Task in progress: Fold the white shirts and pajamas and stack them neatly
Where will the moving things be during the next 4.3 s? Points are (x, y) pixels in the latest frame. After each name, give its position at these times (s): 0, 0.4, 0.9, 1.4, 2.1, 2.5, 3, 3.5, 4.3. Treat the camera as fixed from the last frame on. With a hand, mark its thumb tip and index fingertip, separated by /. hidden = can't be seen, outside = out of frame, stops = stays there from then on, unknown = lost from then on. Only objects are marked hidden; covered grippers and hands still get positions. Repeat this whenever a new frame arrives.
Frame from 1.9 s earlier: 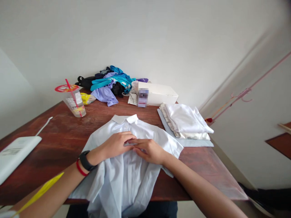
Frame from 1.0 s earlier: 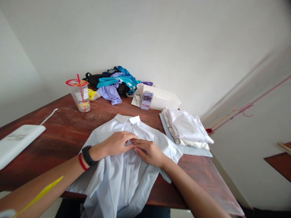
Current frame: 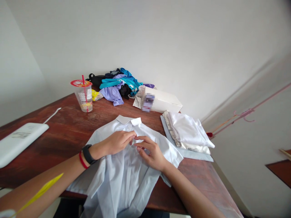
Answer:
white short-sleeved button-up shirt: (128, 167) (128, 167) (128, 167) (128, 167) (128, 168) (126, 158) (115, 161) (113, 164) (116, 161)
left hand: (133, 137)/(134, 142) (133, 137)/(133, 142) (132, 137)/(133, 141) (129, 141)/(130, 145) (134, 147)/(134, 149) (93, 189)/(109, 190) (66, 141)/(65, 148) (90, 149)/(94, 153) (157, 173)/(154, 169)
right hand: (138, 149)/(133, 146) (136, 154)/(130, 147) (135, 156)/(130, 147) (135, 156)/(129, 149) (134, 155)/(128, 151) (134, 151)/(131, 152) (135, 153)/(131, 152) (137, 149)/(136, 139) (154, 132)/(150, 131)

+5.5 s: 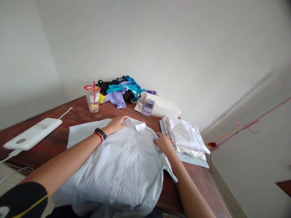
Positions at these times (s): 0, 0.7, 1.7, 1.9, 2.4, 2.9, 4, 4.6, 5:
left hand: (128, 124)/(128, 118) (129, 121)/(128, 116) (130, 122)/(128, 122) (130, 122)/(128, 122) (130, 122)/(127, 122) (130, 122)/(128, 122) (130, 123)/(128, 123) (130, 123)/(130, 123) (134, 125)/(134, 126)
right hand: (156, 139)/(156, 133) (156, 134)/(159, 136) (155, 137)/(154, 137) (155, 138)/(154, 137) (157, 139)/(158, 139) (157, 139)/(158, 140) (158, 142)/(160, 141) (152, 137)/(156, 140) (149, 137)/(151, 125)

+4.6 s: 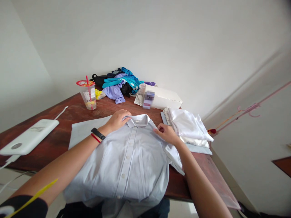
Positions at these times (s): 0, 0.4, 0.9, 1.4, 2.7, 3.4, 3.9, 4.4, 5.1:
white short-sleeved button-up shirt: (127, 157) (128, 157) (127, 157) (131, 149) (131, 150) (131, 151) stops
left hand: (131, 117)/(131, 118) (134, 119)/(135, 120) (134, 119)/(133, 115) (134, 102)/(127, 107) (135, 120)/(134, 119) (134, 120)/(132, 122) (135, 120)/(132, 121) (134, 119)/(138, 115) (135, 123)/(139, 118)
right hand: (154, 129)/(159, 132) (151, 130)/(152, 118) (149, 127)/(151, 125) (153, 106)/(153, 111) (148, 120)/(146, 117) (145, 121)/(143, 119) (143, 123)/(139, 120) (138, 129)/(138, 120) (138, 128)/(139, 119)

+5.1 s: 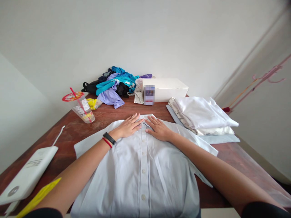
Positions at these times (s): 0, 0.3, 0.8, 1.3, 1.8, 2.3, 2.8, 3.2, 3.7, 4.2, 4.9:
white short-sleeved button-up shirt: (144, 162) (144, 162) (144, 161) (144, 161) (144, 161) (144, 160) (144, 160) (145, 157) (144, 164) (144, 164) (146, 167)
left hand: (141, 127)/(143, 119) (141, 127)/(144, 119) (141, 127)/(142, 119) (140, 125)/(137, 113) (135, 117)/(133, 108) (135, 118)/(133, 115) (125, 122)/(119, 122) (124, 114)/(119, 117) (158, 155)/(157, 136) (170, 173)/(170, 148) (205, 192)/(196, 187)

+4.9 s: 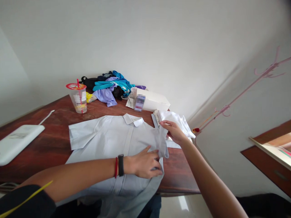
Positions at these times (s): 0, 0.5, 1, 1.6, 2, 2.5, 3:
white short-sleeved button-up shirt: (125, 154) (125, 155) (126, 151) stops
left hand: (162, 173)/(158, 172) (154, 163)/(156, 148) (154, 165)/(157, 153) (155, 165)/(158, 150) (150, 164)/(143, 162) (157, 176)/(162, 156) (157, 179)/(163, 163)
right hand: (160, 124)/(160, 125) (145, 126)/(145, 127) (134, 129)/(134, 131) (142, 129)/(143, 132) (144, 130)/(144, 131) (147, 128)/(148, 128) (147, 128)/(147, 128)

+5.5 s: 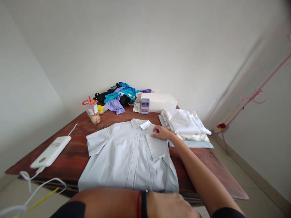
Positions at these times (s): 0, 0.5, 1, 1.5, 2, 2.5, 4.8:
left hand: outside (172, 159)/(170, 145) (177, 167)/(175, 153) (175, 166)/(172, 156) (175, 165)/(171, 156) (175, 165)/(171, 156) (170, 149)/(169, 146)
right hand: (152, 135)/(154, 133) (155, 131)/(155, 133) (148, 133)/(147, 134) (144, 137)/(147, 140) (144, 137)/(147, 140) (145, 137)/(147, 140) (154, 124)/(155, 130)

